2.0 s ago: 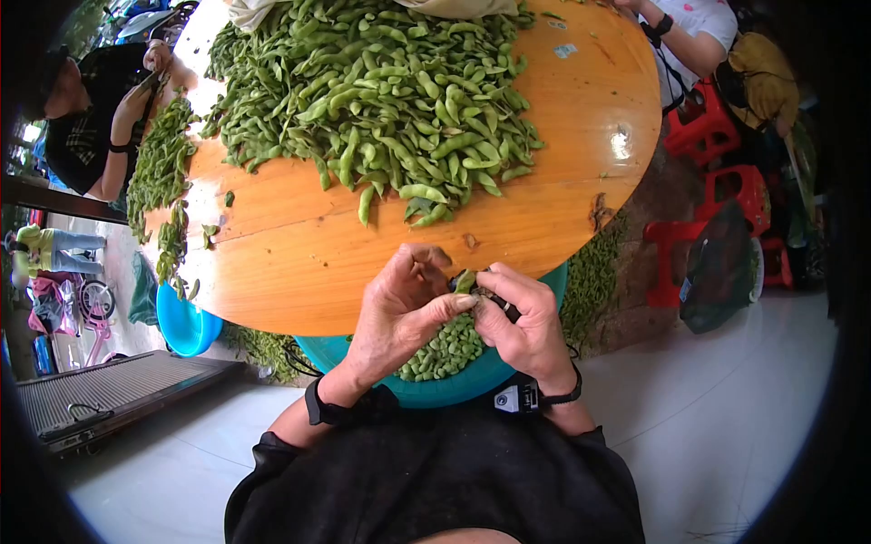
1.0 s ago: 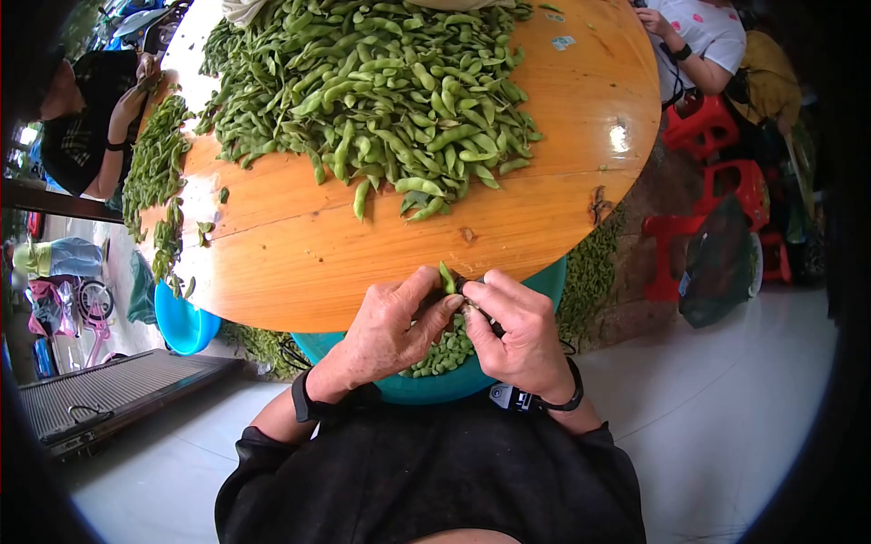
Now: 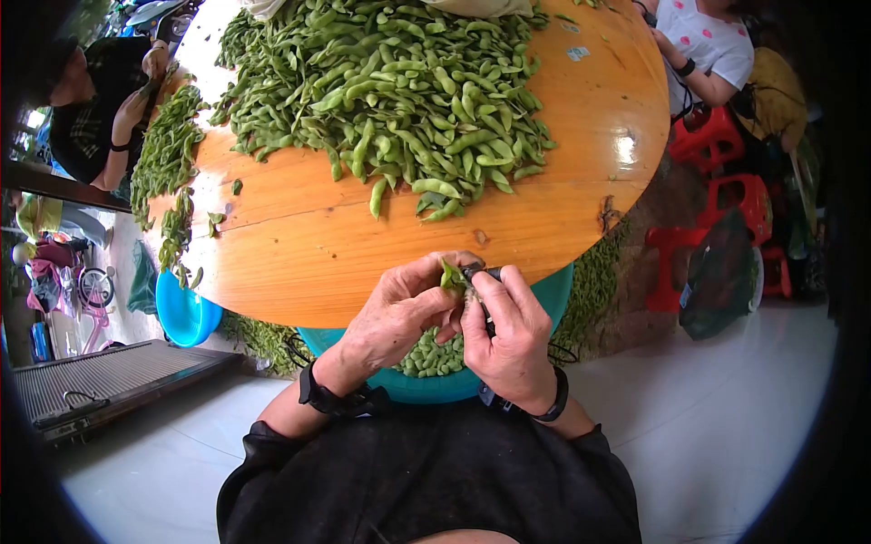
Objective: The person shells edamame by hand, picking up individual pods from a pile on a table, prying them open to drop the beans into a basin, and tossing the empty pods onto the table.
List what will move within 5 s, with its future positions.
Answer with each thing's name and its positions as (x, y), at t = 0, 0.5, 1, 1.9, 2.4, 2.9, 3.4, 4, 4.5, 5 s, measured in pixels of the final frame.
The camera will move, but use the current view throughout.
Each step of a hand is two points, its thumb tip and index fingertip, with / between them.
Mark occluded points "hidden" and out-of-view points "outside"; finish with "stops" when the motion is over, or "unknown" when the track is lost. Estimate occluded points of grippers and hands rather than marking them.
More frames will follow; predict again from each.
small black shelling tool: (482, 296) (652, 297) (585, 278) (487, 272) (497, 277) (498, 285) (495, 302) (480, 292) (475, 285) (505, 281)
green edamame pod: (452, 277) (645, 258) hidden hidden hidden hidden hidden hidden hidden hidden
green edamame pod: (377, 197) (377, 197) (368, 189) (455, 250) (461, 272) (463, 281) (458, 280) (450, 276) (451, 264) (472, 263)
left hand: (454, 289)/(475, 263) (432, 337)/(443, 327) (359, 205)/(358, 189) (432, 269)/(433, 259) (443, 279)/(438, 278) (446, 288)/(441, 301) (473, 293)/(452, 278) (445, 278)/(458, 261) (444, 271)/(471, 249) (456, 270)/(479, 240)
right hand: (477, 297)/(475, 274) (647, 285)/(651, 270) (577, 280)/(573, 262) (465, 270)/(447, 262) (476, 279)/(455, 270) (478, 292)/(461, 280) (480, 300)/(472, 275) (470, 289)/(469, 266) (471, 282)/(467, 257) (492, 274)/(496, 251)

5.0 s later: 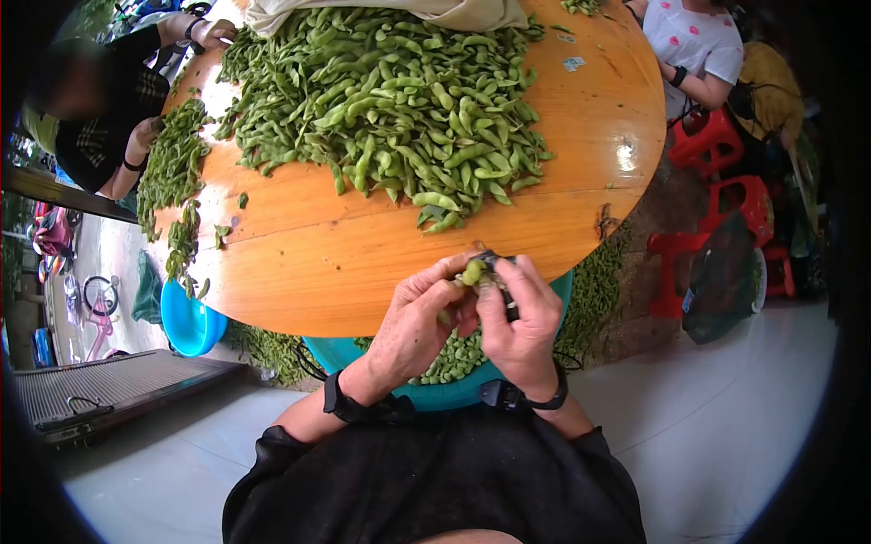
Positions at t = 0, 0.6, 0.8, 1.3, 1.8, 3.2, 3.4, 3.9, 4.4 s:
small black shelling tool: (502, 290) (587, 288) (516, 283) (495, 277) (509, 286) (638, 292) (600, 283) (493, 275) (498, 284)
green edamame pod: (445, 222) (447, 226) (469, 255) (463, 262) (476, 283) (620, 274) hidden hidden hidden
green edamame pod: (435, 200) (435, 200) (435, 200) (435, 200) (435, 200) (438, 203) (430, 211) (458, 259) (464, 283)
left hand: (456, 280)/(477, 251) (433, 239)/(432, 226) (456, 272)/(454, 261) (447, 276)/(442, 267) (464, 297)/(460, 281) (417, 223)/(420, 197) (413, 224)/(417, 198) (439, 273)/(443, 273) (443, 291)/(446, 293)
right hand: (490, 283)/(494, 262) (578, 286)/(577, 267) (499, 285)/(488, 264) (477, 277)/(454, 263) (491, 298)/(472, 293) (636, 292)/(641, 271) (594, 281)/(594, 262) (472, 281)/(452, 260) (477, 295)/(463, 279)

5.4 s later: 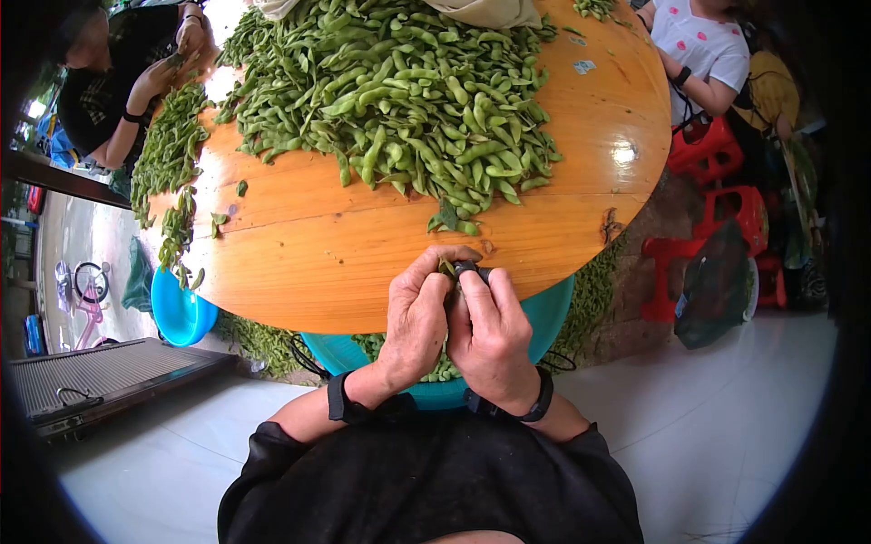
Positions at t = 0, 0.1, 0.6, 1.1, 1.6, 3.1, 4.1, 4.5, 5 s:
small black shelling tool: (470, 275) (475, 272) (511, 283) (523, 302) (534, 309) (571, 287) (561, 296) (610, 293) (512, 288)
green edamame pod: (448, 269) (451, 266) (471, 274) (502, 296) (525, 301) hidden hidden hidden hidden
small green edamame pod: (468, 227) (468, 227) (468, 227) (468, 227) (468, 227) (468, 227) (468, 227) (479, 241) (482, 280)
thin green pod scrap: hidden hidden hidden hidden hidden (434, 227) (522, 311) hidden hidden
left hand: (448, 273)/(472, 260) (449, 274)/(474, 258) (450, 284)/(475, 270) (478, 303)/(500, 279) (481, 353)/(498, 333) (419, 238)/(428, 219) (488, 286)/(482, 266) (457, 238)/(462, 221) (463, 287)/(460, 286)
right hand: (463, 295)/(462, 270) (466, 289)/(466, 266) (489, 284)/(486, 270) (494, 308)/(508, 279) (513, 310)/(520, 292) (563, 281)/(561, 263) (540, 303)/(534, 292) (604, 294)/(603, 279) (493, 291)/(484, 270)

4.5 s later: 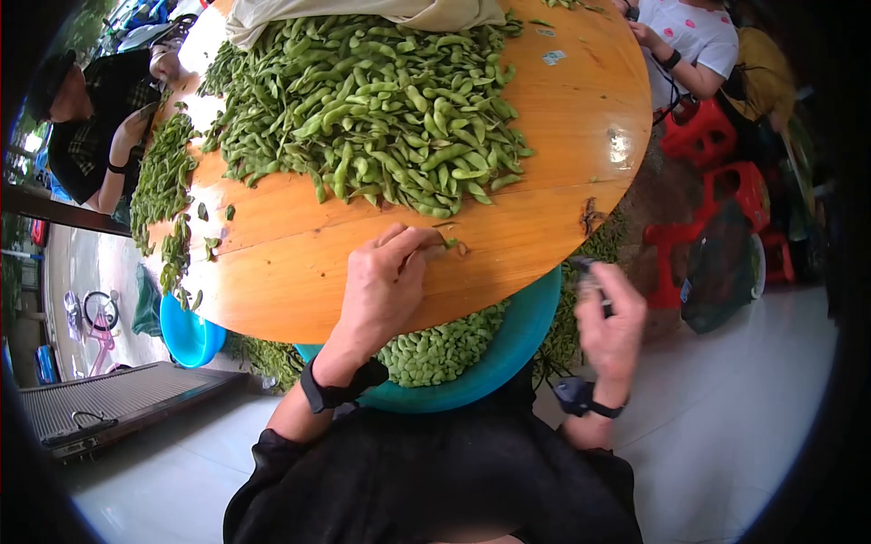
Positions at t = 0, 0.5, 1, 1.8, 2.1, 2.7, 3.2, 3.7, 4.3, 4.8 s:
small black shelling tool: (593, 286) (484, 288) (481, 295) (471, 295) (452, 300) (461, 305) (489, 315) (630, 293) (534, 283) (490, 281)
small green edamame pod: (446, 245) (450, 283) (447, 286) (426, 290) (426, 292) (424, 299) (448, 327) hidden hidden hidden
left hand: (427, 243)/(430, 227) (437, 291)/(434, 290) (455, 299)/(446, 279) (404, 269)/(429, 279) (406, 273)/(423, 293) (428, 299)/(431, 294) (431, 328)/(448, 310) (411, 238)/(426, 211) (416, 229)/(428, 208) (404, 224)/(410, 209)
right hand: (587, 287)/(585, 271) (464, 293)/(455, 273) (465, 291)/(463, 274) (440, 295)/(452, 270) (432, 300)/(438, 273) (452, 304)/(452, 277) (474, 323)/(466, 288) (617, 293)/(619, 277) (521, 282)/(517, 262) (476, 282)/(470, 258)

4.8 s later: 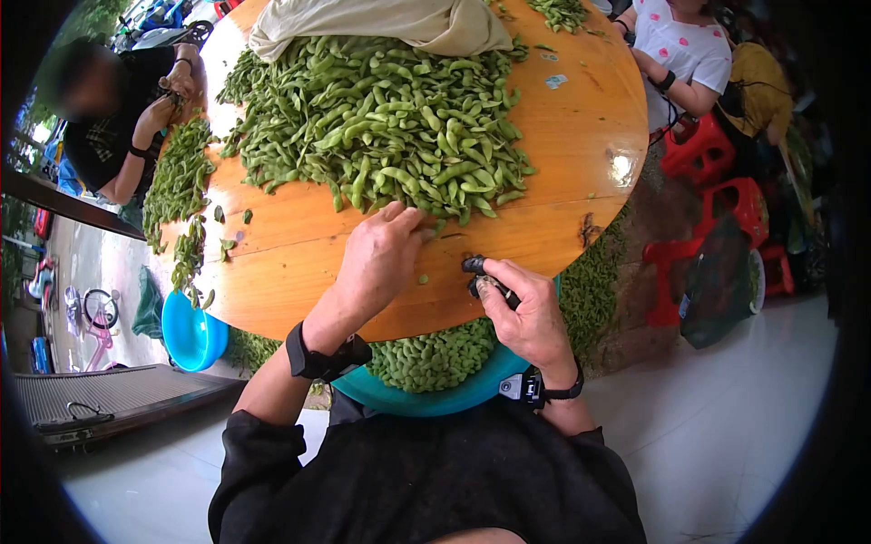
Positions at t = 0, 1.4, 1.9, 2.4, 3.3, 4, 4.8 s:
small black shelling tool: (495, 286) (484, 295) (473, 290) (473, 309) (466, 301) (485, 299) (645, 301)
green edamame pod: (433, 228) (453, 286) (444, 290) (449, 298) (444, 281) (454, 282) (633, 289)
left hand: (417, 233)/(422, 219) (439, 289)/(442, 301) (423, 277)/(431, 302) (448, 292)/(442, 284) (439, 289)/(457, 267) (441, 295)/(462, 270) (403, 333)/(432, 317)
right hand: (483, 287)/(477, 265) (464, 295)/(453, 281) (458, 291)/(440, 279) (461, 305)/(456, 285) (460, 293)/(461, 271) (467, 295)/(470, 277) (641, 299)/(644, 286)

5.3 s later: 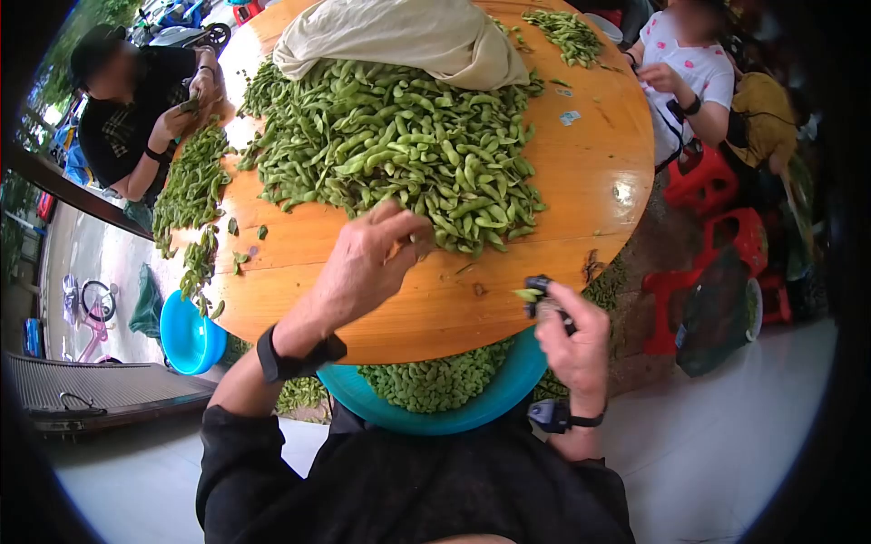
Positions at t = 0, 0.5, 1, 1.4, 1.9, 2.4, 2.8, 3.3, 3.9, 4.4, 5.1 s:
small black shelling tool: (553, 306) (485, 296) (508, 312) (526, 324) (511, 313) (495, 330) (473, 321) (483, 319) (625, 338) (544, 192) (468, 251)
green edamame pod: (528, 294) (444, 284) hidden hidden hidden hidden hidden hidden hidden hidden hidden
green edamame pod: hidden (454, 295) (518, 320) (503, 311) (485, 316) (470, 318) (452, 302) (455, 302) (581, 353) hidden hidden
bunch of edamame pods: hidden hidden hidden hidden hidden (444, 223) (444, 223) (444, 223) (444, 223) (443, 218) (415, 272)
left hand: (423, 247)/(425, 232) (430, 295)/(429, 289) (506, 326)/(509, 327) (490, 316)/(490, 322) (466, 310)/(467, 322) (470, 323)/(464, 309) (450, 305)/(469, 288) (445, 311)/(464, 290) (451, 406)/(476, 396) (355, 227)/(348, 162) (376, 319)/(376, 255)
right hand: (546, 310)/(536, 286) (471, 299)/(459, 286) (643, 319)/(645, 300) (514, 328)/(498, 309) (503, 319)/(486, 307) (480, 325)/(477, 314) (466, 316)/(464, 296) (474, 314)/(474, 297) (621, 338)/(622, 319) (549, 202)/(541, 177) (484, 273)/(465, 243)

